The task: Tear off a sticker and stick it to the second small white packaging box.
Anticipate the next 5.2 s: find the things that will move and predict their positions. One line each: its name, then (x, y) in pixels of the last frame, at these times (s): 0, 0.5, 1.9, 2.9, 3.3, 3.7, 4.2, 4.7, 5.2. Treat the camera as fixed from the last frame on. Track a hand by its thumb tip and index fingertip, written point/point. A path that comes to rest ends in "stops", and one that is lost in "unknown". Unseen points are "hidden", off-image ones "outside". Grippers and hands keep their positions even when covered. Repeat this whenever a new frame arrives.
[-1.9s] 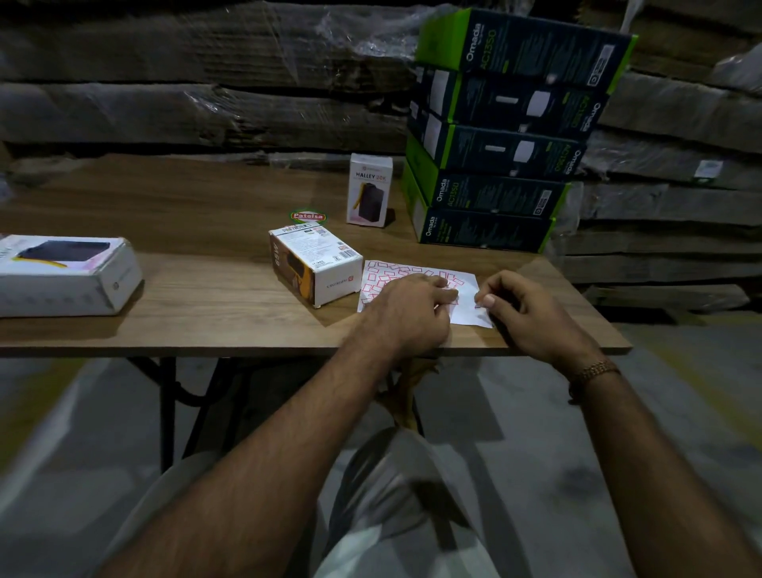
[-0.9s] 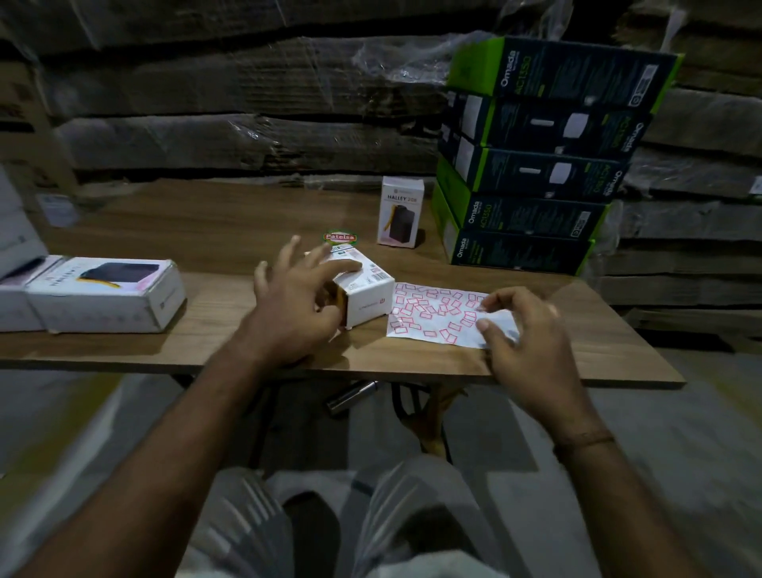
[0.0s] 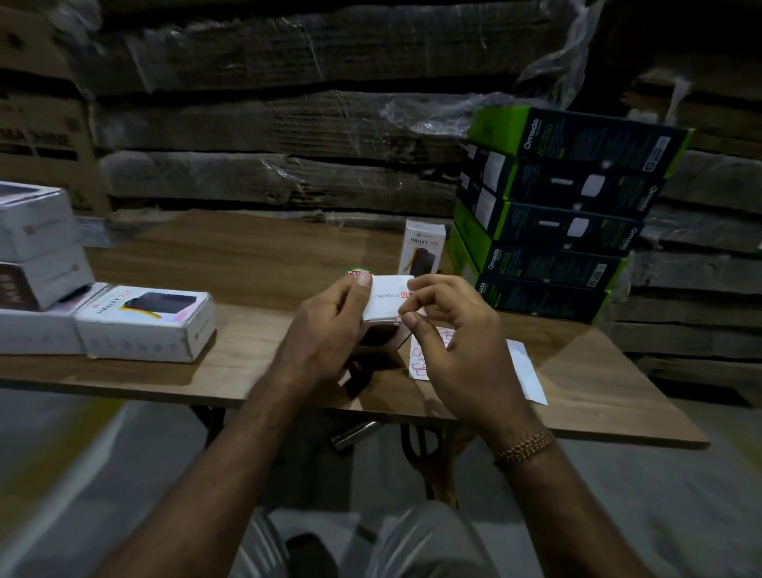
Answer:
small red-bordered sticker: (404, 311) (393, 302) (384, 303) (378, 302) (380, 300) stops
left hand: (362, 273)/(378, 295) (370, 296)/(361, 255) (365, 292)/(364, 261) (362, 290)/(363, 261) (361, 289)/(362, 261) stops
right hand: (409, 315)/(406, 313) (402, 300)/(400, 299) (391, 298)/(388, 296) (392, 304)/(391, 295) (389, 303)/(387, 290) (381, 299)/(385, 286) (385, 302)/(383, 283) (384, 301)/(383, 286) (381, 314)/(390, 258)

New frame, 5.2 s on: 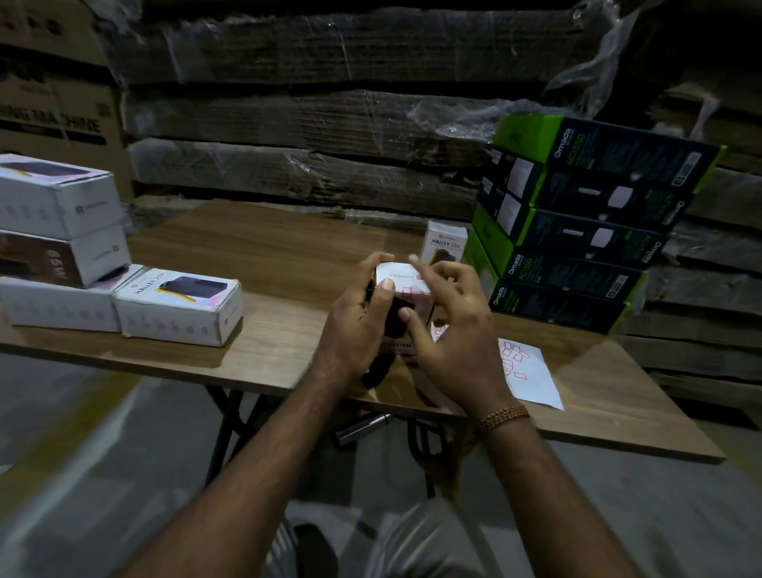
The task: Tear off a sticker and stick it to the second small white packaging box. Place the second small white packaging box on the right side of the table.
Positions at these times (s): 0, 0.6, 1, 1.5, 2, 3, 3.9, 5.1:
small white Halley 20K box: (402, 304) (411, 301) (412, 283) (436, 250) (387, 270) (380, 229) (395, 243) (396, 244)
left hand: (388, 279)/(392, 259) (410, 298)/(390, 263) (406, 291)/(381, 257) (389, 293)/(370, 272) (375, 270)/(339, 252) (365, 261)/(352, 261) (371, 274)/(365, 265) (374, 276)/(369, 271)
right hand: (407, 311)/(420, 256) (408, 323)/(455, 260) (386, 317)/(466, 254) (413, 279)/(487, 245) (409, 301)/(403, 243) (393, 252)/(412, 211) (405, 261)/(414, 217) (408, 260)/(424, 205)

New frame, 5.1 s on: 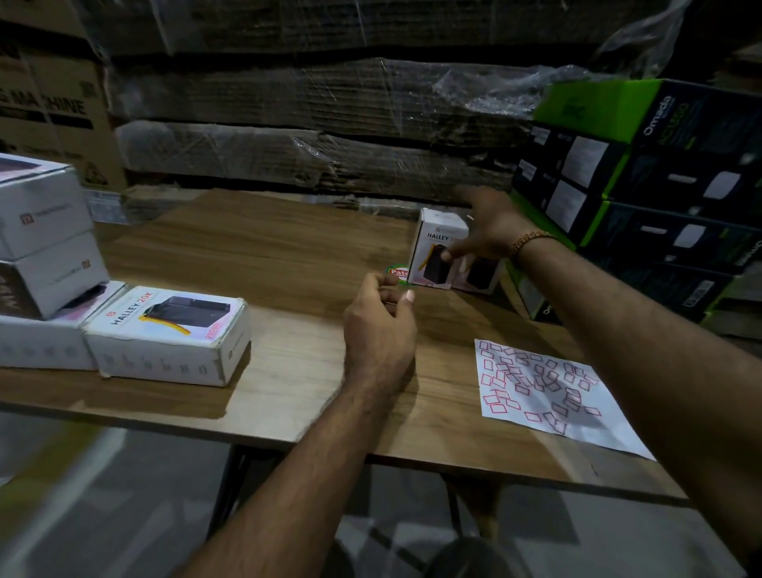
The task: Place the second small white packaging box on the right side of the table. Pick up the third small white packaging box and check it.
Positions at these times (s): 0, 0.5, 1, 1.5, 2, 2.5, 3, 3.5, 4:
small white Halley 20K box: (437, 249) (436, 248) (435, 247) (444, 244) (450, 244) stops
small white Halley 20K box: (168, 334) (168, 334) (168, 334) (168, 334) (168, 334) (168, 334) (168, 334) (205, 328) (336, 314)
small white Halley 20K box: (479, 269) (479, 269) (481, 267) (487, 265) (506, 255) stops
left hand: (406, 288)/(400, 281) (405, 289)/(399, 279) (407, 289)/(401, 281) (406, 289)/(400, 283) (407, 290)/(402, 283) (401, 284)/(399, 270) (244, 270)/(248, 232) (137, 376)/(107, 333) (335, 319)/(284, 276)
right hand: (442, 263)/(460, 196) (444, 268)/(446, 202) (455, 268)/(448, 217) (466, 265)/(458, 223) (462, 262)/(465, 182) (403, 228)/(415, 206) (312, 319)/(326, 281) (216, 373)/(253, 287) (329, 390)/(382, 318)

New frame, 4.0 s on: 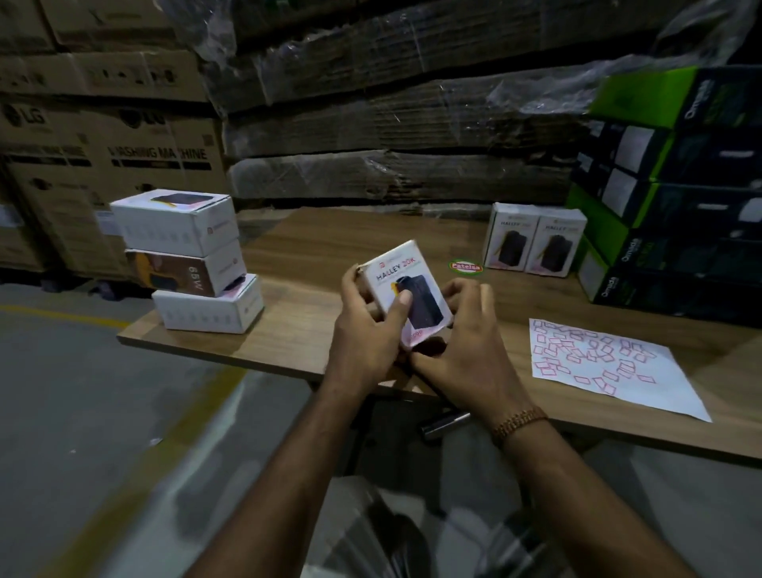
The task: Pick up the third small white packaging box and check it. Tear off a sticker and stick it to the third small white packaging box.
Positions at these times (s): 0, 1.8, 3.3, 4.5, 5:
small white Halley 20K box: (406, 293) (430, 305) stops
left hand: (406, 294)/(366, 264) (536, 315)/(547, 268) (571, 353)/(581, 338) (578, 354)/(583, 336) (578, 350)/(582, 335)
right hand: (402, 347)/(442, 292) (547, 328)/(558, 291) (605, 371)/(600, 370) (609, 365)/(609, 370) (625, 354)/(618, 360)

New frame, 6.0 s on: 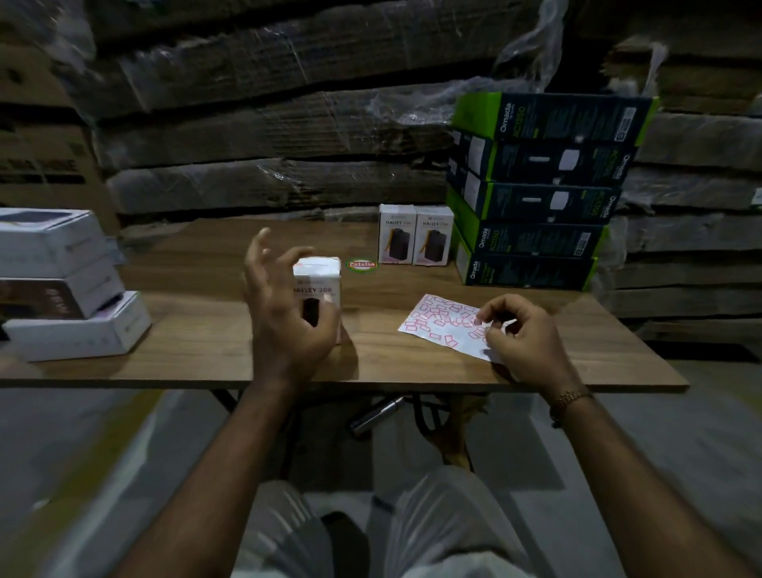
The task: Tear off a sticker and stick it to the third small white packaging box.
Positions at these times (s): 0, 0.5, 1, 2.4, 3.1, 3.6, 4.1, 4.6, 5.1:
small white Halley 20K box: (317, 297) (341, 301) (346, 302) (336, 300) stops
small red-bordered sticker: (482, 324) (381, 289) (359, 272) (337, 276) stops
left hand: (323, 299)/(312, 257) (341, 314)/(312, 257) (367, 320)/(334, 264) (334, 306)/(325, 265) stops
right hand: (491, 333)/(482, 323) (386, 287)/(387, 286) (369, 263)/(366, 267) (343, 269)/(341, 269) (342, 269)/(341, 268) (342, 270)/(342, 267) (348, 271)/(351, 267) (346, 278)/(344, 266) (341, 273)/(344, 263)

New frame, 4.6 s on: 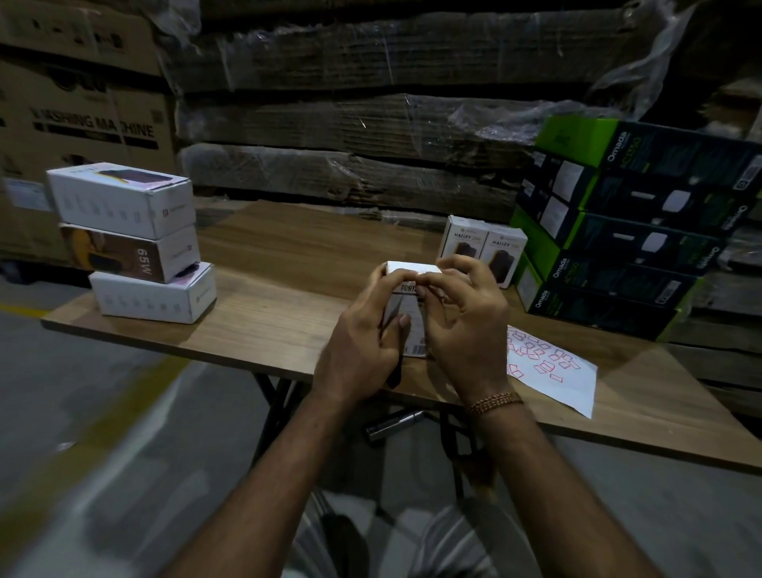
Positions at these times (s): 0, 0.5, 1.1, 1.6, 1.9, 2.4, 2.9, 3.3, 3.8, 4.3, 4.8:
small white Halley 20K box: (410, 309) (409, 309) (407, 309) (408, 309) (411, 309) (419, 311) (415, 308) (417, 308) (418, 308) (412, 304) (421, 295)
small red-bordered sticker: (419, 285) (418, 280) (415, 283) (418, 285) (419, 286) (427, 282) (420, 285) (421, 286) (421, 285) (415, 274) (430, 257)
left hand: (407, 315)/(410, 271) (407, 316)/(407, 268) (408, 316)/(408, 267) (407, 318)/(406, 266) (411, 315)/(415, 273) (421, 279)/(418, 273) (420, 309)/(410, 247) (414, 302)/(410, 257) (420, 286)/(398, 248) (398, 295)/(380, 253) (413, 311)/(395, 254)
right hand: (427, 288)/(427, 274) (424, 281)/(427, 271) (420, 282)/(425, 277) (424, 294)/(429, 279) (424, 297)/(429, 276) (436, 301)/(443, 272) (436, 304)/(440, 264) (436, 307)/(441, 271) (440, 311)/(451, 270) (417, 326)/(445, 282) (419, 325)/(451, 294)

